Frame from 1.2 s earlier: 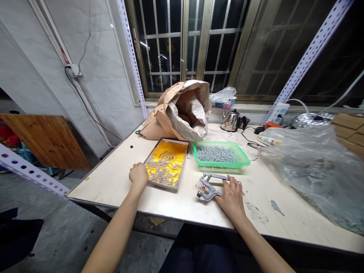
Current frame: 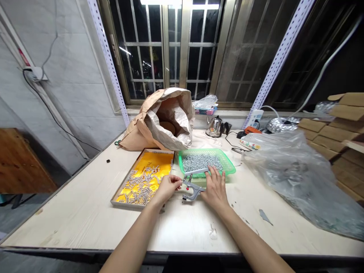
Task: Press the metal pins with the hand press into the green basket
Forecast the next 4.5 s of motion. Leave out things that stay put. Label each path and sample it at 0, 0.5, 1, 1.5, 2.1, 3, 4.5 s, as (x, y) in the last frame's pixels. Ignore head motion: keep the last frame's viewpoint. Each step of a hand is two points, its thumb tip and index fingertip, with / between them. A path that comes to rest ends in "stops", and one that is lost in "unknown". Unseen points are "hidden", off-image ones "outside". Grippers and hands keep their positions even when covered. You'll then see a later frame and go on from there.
small metal pin: (183, 182) (187, 191) (187, 193) (187, 196) hidden hidden hidden
left hand: (184, 181)/(183, 181) (191, 193)/(184, 197) (191, 199)/(186, 199) (191, 200)/(186, 200) (188, 180)/(186, 196) (170, 157)/(170, 158) (189, 197)/(186, 197)
right hand: (202, 184)/(204, 170) (204, 187)/(203, 172) (204, 187)/(203, 171) (203, 184)/(203, 174) (201, 186)/(203, 184) (206, 185)/(208, 174) (204, 189)/(204, 173)

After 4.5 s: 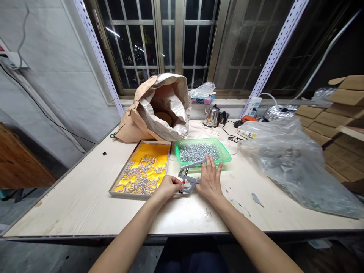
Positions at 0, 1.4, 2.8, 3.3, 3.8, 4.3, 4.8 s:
grey metal hand press: (191, 181) (192, 179) (196, 174) (196, 174) (191, 180) stops
small metal pin: (182, 187) (154, 161) hidden hidden hidden hidden hidden
left hand: (186, 187)/(183, 187) (155, 165)/(153, 169) (146, 162)/(147, 163) (148, 162)/(150, 160) (185, 184)/(180, 184) (184, 190)/(181, 188) (185, 190)/(181, 189)
right hand: (200, 179)/(200, 164) (197, 176)/(199, 175) (205, 175)/(206, 164) (205, 175)/(206, 164) (199, 176)/(200, 164) (200, 179)/(200, 165) (198, 175)/(199, 166)

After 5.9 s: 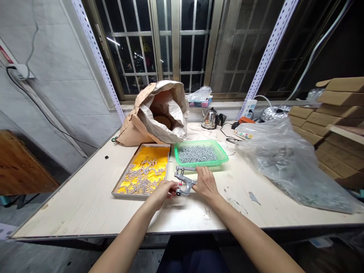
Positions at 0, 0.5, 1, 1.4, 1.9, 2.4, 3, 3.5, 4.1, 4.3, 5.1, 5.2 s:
grey metal hand press: (187, 182) (189, 183) (187, 193) (187, 194) (194, 198) (199, 201) (199, 194) (196, 192) (197, 194) (197, 194) (197, 197) (197, 197)
small metal pin: (178, 189) (180, 185) (184, 154) hidden hidden hidden hidden hidden hidden hidden hidden hidden
small metal pin: hidden hidden hidden hidden hidden hidden (164, 162) (186, 196) (186, 198) (187, 198) (188, 207) (188, 207)
left hand: (180, 183)/(179, 191) (177, 184)/(178, 187) (182, 154)/(180, 152) (142, 162)/(143, 160) (150, 161)/(154, 160) (146, 158)/(148, 158) (165, 166)/(166, 165) (188, 195)/(182, 183) (185, 197)/(182, 177) (186, 198)/(184, 178) (189, 207)/(186, 179) (189, 208)/(186, 180)
right hand: (193, 178)/(195, 173) (194, 181)/(194, 180) (194, 190)/(191, 187) (191, 194)/(191, 185) (200, 197)/(202, 192) (210, 203)/(209, 196) (209, 196)/(207, 184) (206, 193)/(203, 177) (205, 195)/(204, 179) (204, 195)/(204, 178) (206, 198)/(204, 180) (206, 199)/(204, 181)

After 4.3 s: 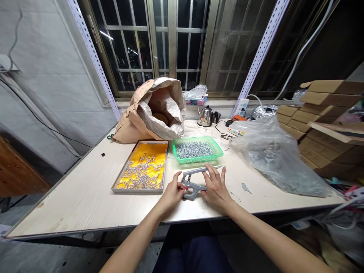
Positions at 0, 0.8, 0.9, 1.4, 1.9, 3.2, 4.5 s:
small metal pin: (185, 190) (187, 198) (187, 198) (187, 196) (187, 194) hidden hidden
small metal pin: hidden hidden hidden hidden hidden (168, 168) (191, 201)
left hand: (185, 191)/(182, 172) (188, 198)/(185, 173) (189, 199)/(185, 174) (177, 179)/(171, 171) (191, 191)/(187, 197) (170, 169)/(170, 169) (191, 201)/(188, 176)
right hand: (202, 187)/(201, 172) (204, 190)/(202, 174) (204, 190)/(201, 174) (203, 182)/(204, 182) (199, 182)/(200, 177) (208, 187)/(207, 176) (208, 192)/(210, 175)

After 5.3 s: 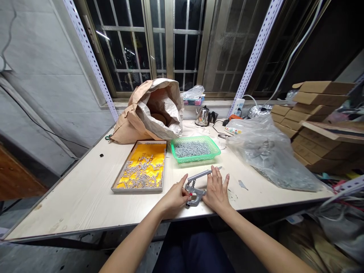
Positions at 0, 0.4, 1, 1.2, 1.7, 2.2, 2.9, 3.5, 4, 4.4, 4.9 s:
grey metal hand press: (197, 190) (194, 188) (189, 183) (190, 183) (192, 181) (197, 187) (197, 186) (195, 186) (196, 187) stops
small metal pin: (189, 198) (187, 195) (186, 192) (185, 191) (184, 189) (181, 148) hidden hidden hidden hidden hidden
small metal pin: hidden hidden hidden hidden hidden hidden hidden (184, 190) (188, 191) (188, 192) (188, 197)
left hand: (192, 200)/(187, 174) (191, 195)/(182, 172) (173, 176)/(172, 176) (178, 184)/(180, 189) (187, 188)/(185, 189) (179, 149)/(178, 148) (162, 161)/(163, 158) (186, 190)/(183, 191) (191, 192)/(188, 192) (191, 192)/(188, 192) (189, 198)/(188, 198)
right hand: (205, 190)/(208, 173) (204, 183)/(204, 175) (194, 181)/(199, 178) (193, 178)/(198, 174) (201, 178)/(201, 163) (202, 185)/(208, 172) (202, 185)/(206, 173) (202, 182)/(205, 169) (203, 184)/(207, 169) (203, 185)/(209, 171) (203, 187)/(207, 172)

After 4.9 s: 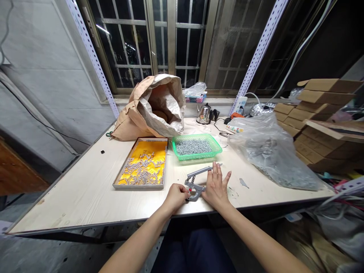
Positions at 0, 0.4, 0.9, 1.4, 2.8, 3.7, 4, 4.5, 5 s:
grey metal hand press: (197, 187) (196, 186) (190, 184) (191, 182) (197, 187) (194, 185) (193, 186) (193, 187) (192, 188)
small metal pin: hidden hidden hidden hidden (166, 156) (185, 191) (185, 192) (185, 195) (184, 198)
left hand: (190, 195)/(189, 195) (191, 190)/(189, 190) (178, 179)/(180, 185) (189, 190)/(183, 194) (166, 159)/(167, 158) (187, 189)/(182, 179) (189, 193)/(177, 172) (187, 198)/(181, 172) (188, 197)/(177, 174)
right hand: (204, 185)/(209, 170) (204, 180)/(205, 171) (199, 182)/(201, 179) (197, 178)/(199, 170) (204, 184)/(206, 176) (199, 178)/(200, 169) (198, 180)/(199, 169) (199, 184)/(201, 170) (196, 182)/(199, 176)

